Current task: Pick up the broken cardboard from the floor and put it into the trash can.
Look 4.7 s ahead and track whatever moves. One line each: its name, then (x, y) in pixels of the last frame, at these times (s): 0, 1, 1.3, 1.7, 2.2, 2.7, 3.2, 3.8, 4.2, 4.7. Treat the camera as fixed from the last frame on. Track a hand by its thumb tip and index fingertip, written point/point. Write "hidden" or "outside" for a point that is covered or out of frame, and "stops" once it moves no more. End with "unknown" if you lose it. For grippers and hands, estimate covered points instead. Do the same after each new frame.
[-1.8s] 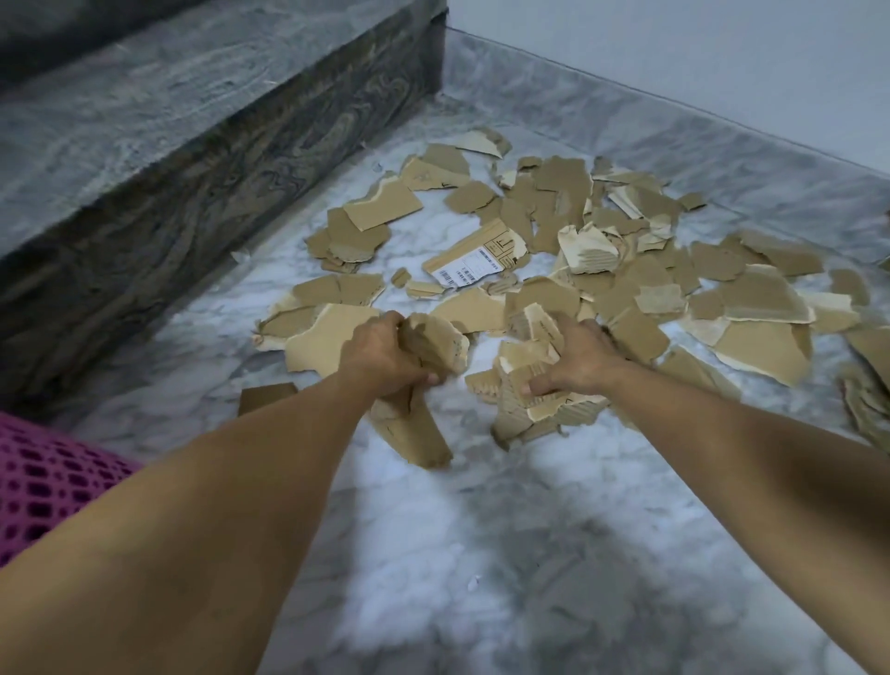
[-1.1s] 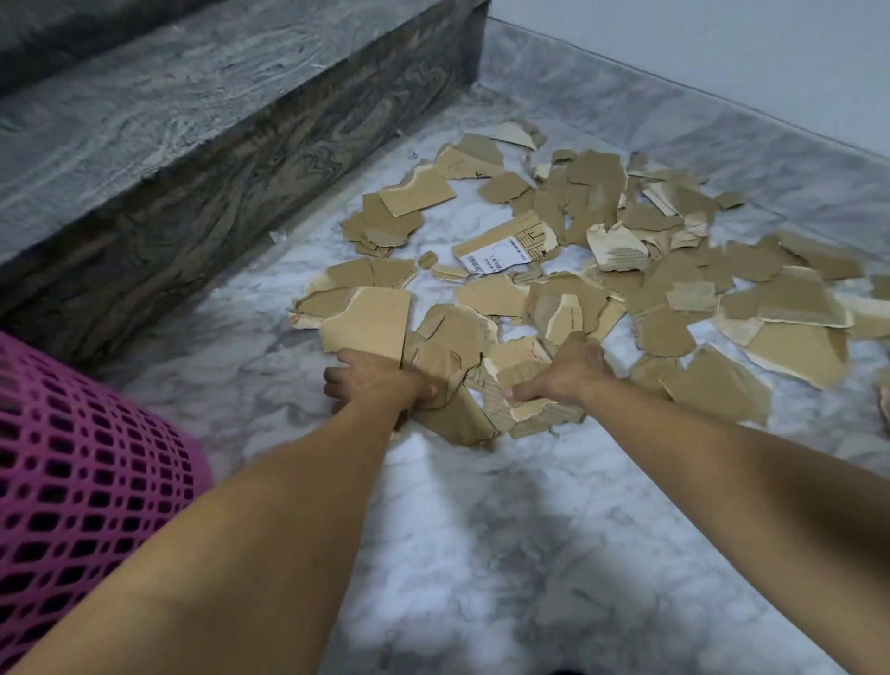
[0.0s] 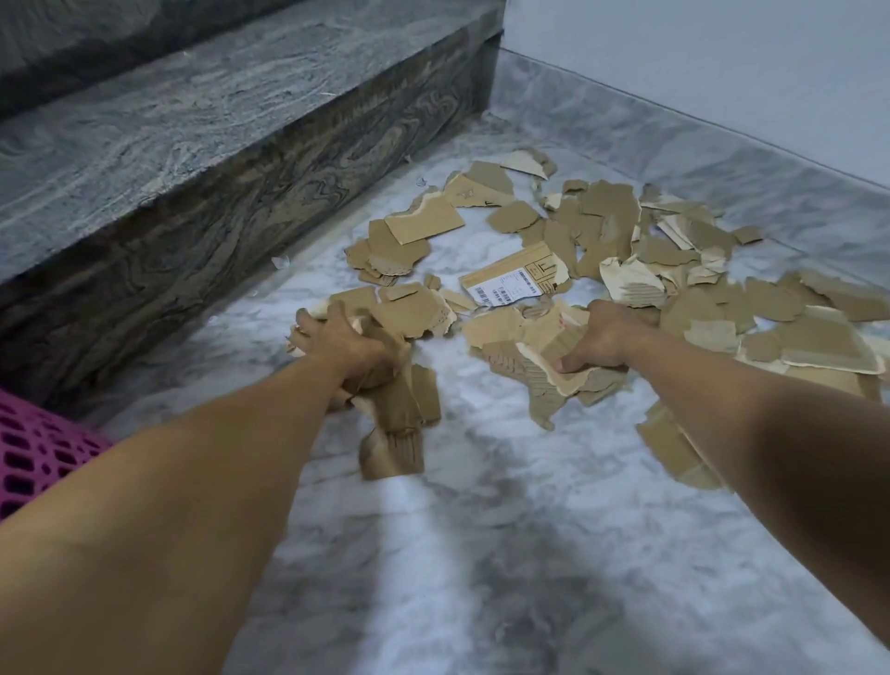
pink trash can with black liner: (39, 452) (39, 452) (39, 452) (39, 452) (39, 452) outside (185, 382) (171, 355) stops
bunch of brown cardboard scraps: (389, 369) (423, 319) (377, 212) (87, 115) outside outside outside outside outside hidden
bunch of corrugated cardboard scraps: (549, 359) (581, 270) (566, 119) outside hidden (98, 339) (98, 339) (98, 339) (98, 339) hidden
left hand: (398, 343)/(342, 311) (405, 293)/(356, 262) (311, 111)/(251, 82) outside unknown
right hand: (553, 367)/(588, 331) (563, 277)/(614, 204) (555, 83)/(624, 36) unknown

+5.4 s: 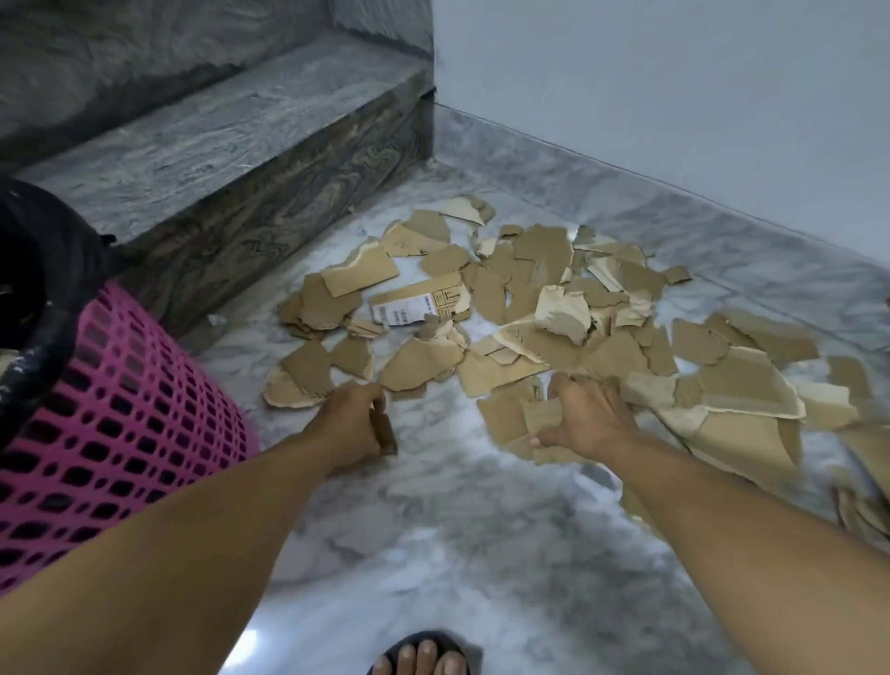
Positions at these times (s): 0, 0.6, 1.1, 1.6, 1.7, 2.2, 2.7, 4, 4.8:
bunch of brown and cream cardboard scraps: hidden (465, 364) (454, 367) (451, 370) (451, 370) (449, 365) (463, 317) (57, 423) (57, 423)
left hand: (374, 439)/(381, 416) (389, 355)/(297, 328) (410, 375)/(335, 344) (414, 374)/(358, 345) (416, 373)/(362, 343) (428, 370)/(391, 331) (416, 310)/(387, 285) outside (356, 218)/(320, 232)
right hand: (528, 439)/(553, 393) (530, 360)/(548, 280) (514, 364)/(523, 302) (503, 293)/(525, 309) (506, 301)/(538, 306) (476, 359)/(489, 343) (500, 303)/(511, 277) outside (531, 194)/(549, 194)

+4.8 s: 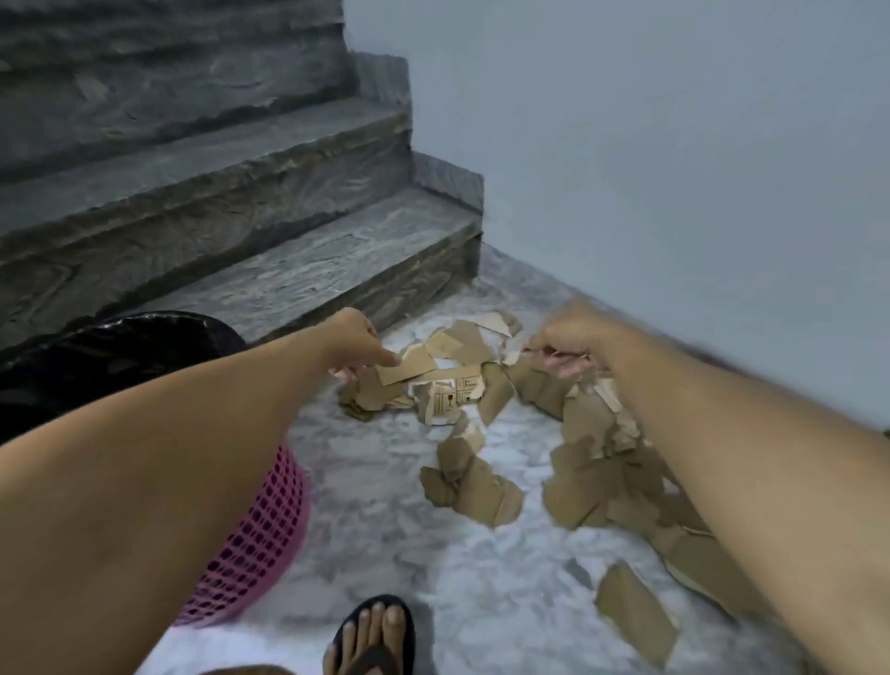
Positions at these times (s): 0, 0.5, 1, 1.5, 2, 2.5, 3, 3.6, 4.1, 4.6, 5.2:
bunch of cardboard scraps with printed label: (452, 390) (452, 390) (452, 390) (452, 390) (480, 382) (485, 385) (514, 362) (390, 296) (65, 333) (108, 485) hidden
bunch of flat cardboard scraps: (369, 392) (389, 388) (389, 399) (417, 411) (421, 405) (435, 410) (421, 383) (242, 330) outside (7, 490) hidden
left hand: (402, 358)/(378, 362) (426, 379)/(386, 378) (423, 386)/(378, 371) (451, 387)/(398, 383) (447, 392)/(421, 387) (454, 403)/(445, 394) (436, 374)/(419, 362) (254, 322)/(250, 316) outside (30, 416)/(25, 414) (395, 324)/(374, 333)
right hand: (526, 346)/(537, 349) (555, 372)/(574, 358) (518, 376)/(540, 350) (539, 367)/(578, 356) (508, 361)/(543, 370) (479, 372)/(501, 379) (507, 351)/(523, 353) (396, 283)/(415, 285) (56, 312)/(95, 308) (182, 343)/(206, 339) (486, 337)/(492, 339)

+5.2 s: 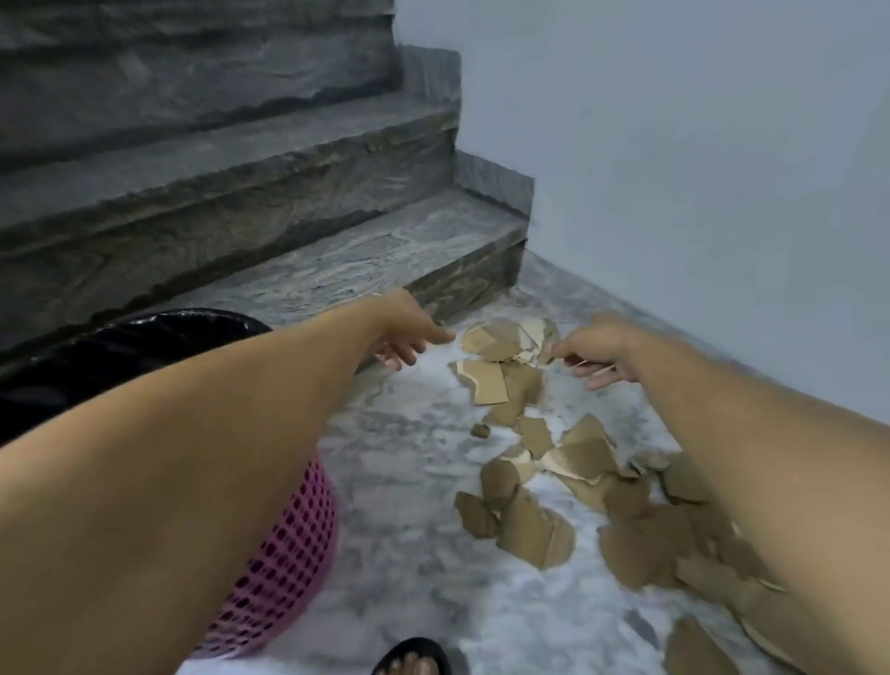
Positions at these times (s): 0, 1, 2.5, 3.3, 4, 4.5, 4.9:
bunch of tan cardboard scraps: (501, 348) (498, 348) (517, 439) (540, 444) (512, 374) (284, 292) outside
bunch of torn cardboard scraps: (581, 452) (581, 452) (581, 452) (593, 503) (613, 413) (428, 303) (160, 380)
left hand: (456, 336)/(428, 344) (484, 391)/(478, 333) (516, 429)/(447, 416) (541, 471)/(519, 462) (499, 380)/(489, 359) (268, 303)/(253, 282) (1, 420)/outside
right hand: (551, 355)/(557, 357) (510, 372)/(521, 329) (633, 445)/(703, 445) (594, 491)/(632, 482) (625, 413)/(636, 406) (430, 312)/(455, 297) (138, 370)/(213, 342)

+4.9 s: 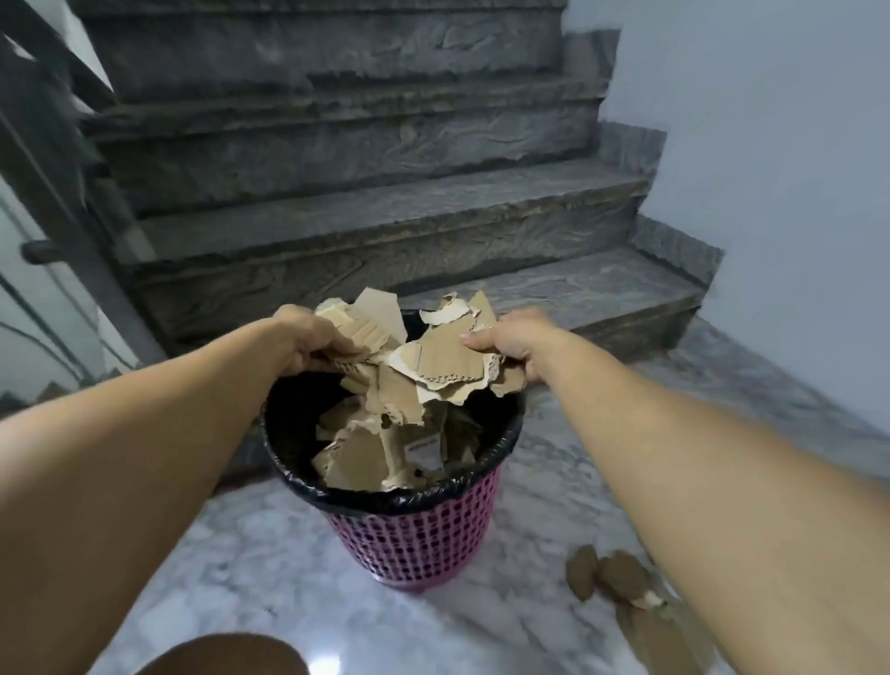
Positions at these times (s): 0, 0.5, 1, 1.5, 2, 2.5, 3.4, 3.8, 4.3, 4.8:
bunch of tan cardboard scraps: (364, 341) (349, 418) stops
bunch of torn cardboard scraps: (448, 355) (425, 430) stops
bunch of small cardboard scraps: (637, 605) (637, 605) (637, 605) (654, 614) (675, 634) (679, 612) (665, 569) (675, 582) (670, 575) (667, 529)
bunch of large cardboard scraps: (728, 591) (728, 591) (728, 591) (728, 591) (763, 628) (760, 624) (800, 598) (747, 582) (736, 585) (754, 534)
left hand: (362, 356)/(351, 343) (412, 360)/(388, 354) (650, 392)/(619, 384) (678, 582)/(638, 560) (714, 626)/(643, 553) (701, 656)/(667, 556) (679, 510)/(625, 506) (695, 571)/(640, 530) (683, 561)/(665, 535) (665, 511)/(674, 496)
right hand: (449, 344)/(479, 337) (519, 344)/(526, 351) (750, 445)/(765, 461) outside outside outside/(838, 658) (870, 598)/(877, 586) (789, 586)/(802, 576) (739, 600)/(766, 571) (771, 558)/(782, 536)

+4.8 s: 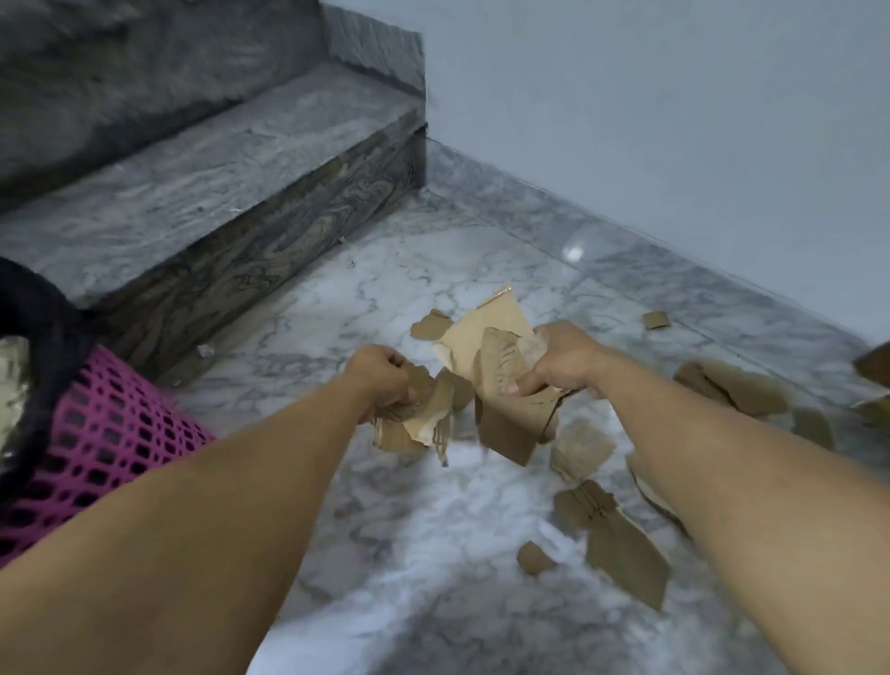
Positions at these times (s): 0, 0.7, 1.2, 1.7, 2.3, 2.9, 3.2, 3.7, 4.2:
pink trash can with black liner: (76, 411) (76, 411) (60, 493) (122, 446) (181, 433) (150, 483) stops
bunch of small cardboard scraps: (420, 411) outside outside outside outside outside hidden hidden hidden
bunch of large cardboard scraps: (501, 373) outside (216, 334) (216, 334) (216, 334) (216, 334) (216, 334) hidden hidden
left hand: (408, 396)/(410, 377) outside outside outside (14, 330)/(24, 334) (411, 445)/(370, 407) (587, 557)/(552, 472) (588, 585)/(605, 521) (600, 588)/(612, 564)
right hand: (505, 401)/(519, 366) outside outside/(11, 295) (213, 353)/(228, 346) (345, 317)/(388, 291) (587, 472)/(614, 478) (775, 627)/(797, 629) outside outside

